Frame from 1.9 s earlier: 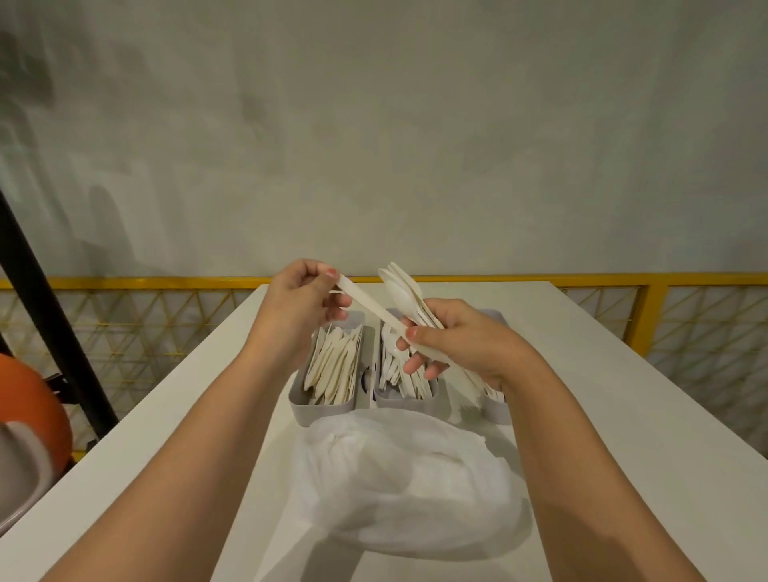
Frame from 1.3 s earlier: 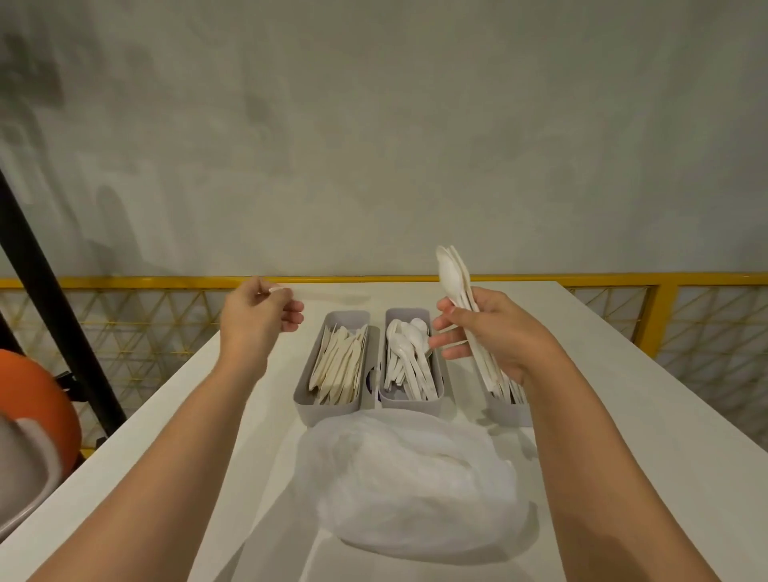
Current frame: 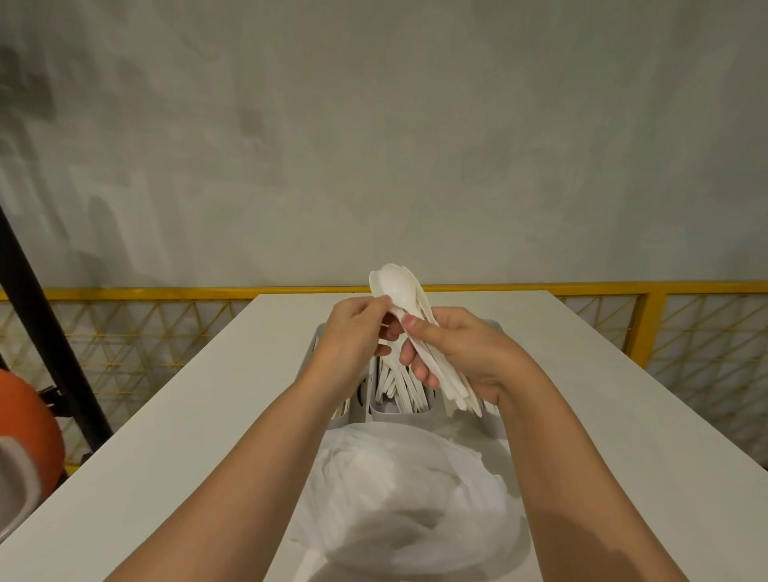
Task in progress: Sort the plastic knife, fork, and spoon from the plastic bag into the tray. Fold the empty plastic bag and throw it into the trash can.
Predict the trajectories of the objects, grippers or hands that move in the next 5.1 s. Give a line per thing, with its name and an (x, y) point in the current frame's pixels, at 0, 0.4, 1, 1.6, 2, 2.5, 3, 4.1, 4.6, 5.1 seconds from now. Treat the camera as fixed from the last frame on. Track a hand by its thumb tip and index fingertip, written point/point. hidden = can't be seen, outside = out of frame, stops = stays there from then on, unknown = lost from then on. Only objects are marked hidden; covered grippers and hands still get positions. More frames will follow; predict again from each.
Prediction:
bunch of white plastic spoons: (420, 332) (407, 328) (377, 325) (394, 363) (405, 375) hidden hidden hidden hidden hidden
white plastic fork: (432, 336) (428, 335) (424, 327) (465, 330) (466, 333) (481, 330) (514, 311) hidden hidden hidden
cream plastic knife: (438, 336) (435, 335) (436, 327) (478, 328) (478, 327) (489, 321) (438, 328) (387, 347) (327, 350) (333, 383)
left hand: (386, 296)/(406, 315) (389, 278)/(397, 294) (364, 303)/(380, 295) (392, 340)/(390, 344) (396, 348)/(385, 342) (467, 269)/(458, 299) (407, 289)/(417, 299) (371, 305)/(378, 317) (327, 345)/(328, 353) (350, 363)/(343, 359)
right hand: (401, 316)/(388, 336) (394, 313)/(387, 336) (405, 306)/(397, 325) (456, 307)/(444, 323) (457, 309)/(442, 327) (466, 312)/(457, 328) (516, 320)/(511, 334) (388, 364)/(388, 383) (367, 365)/(357, 370) (396, 381)/(385, 385)

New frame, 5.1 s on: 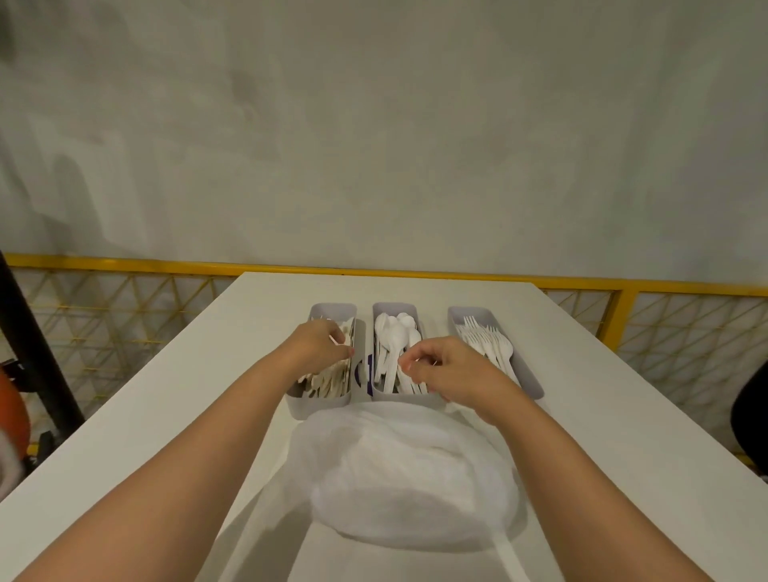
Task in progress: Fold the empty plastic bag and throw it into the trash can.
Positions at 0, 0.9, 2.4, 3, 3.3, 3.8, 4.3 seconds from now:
white plastic bag: (402, 476) (399, 442) (416, 455) (404, 448) (390, 444) (356, 443) (175, 330)
left hand: (352, 344)/(343, 340) (323, 466)/(340, 428) (432, 487)/(409, 428) (397, 461)/(393, 490) (371, 427)/(375, 438) (372, 416)/(378, 424) (148, 300)/(139, 272)
right hand: (405, 363)/(393, 367) (482, 459)/(463, 434) (404, 439)/(406, 420) (415, 491)/(416, 485) (412, 436)/(410, 420) (366, 406)/(357, 413) (170, 304)/(165, 276)

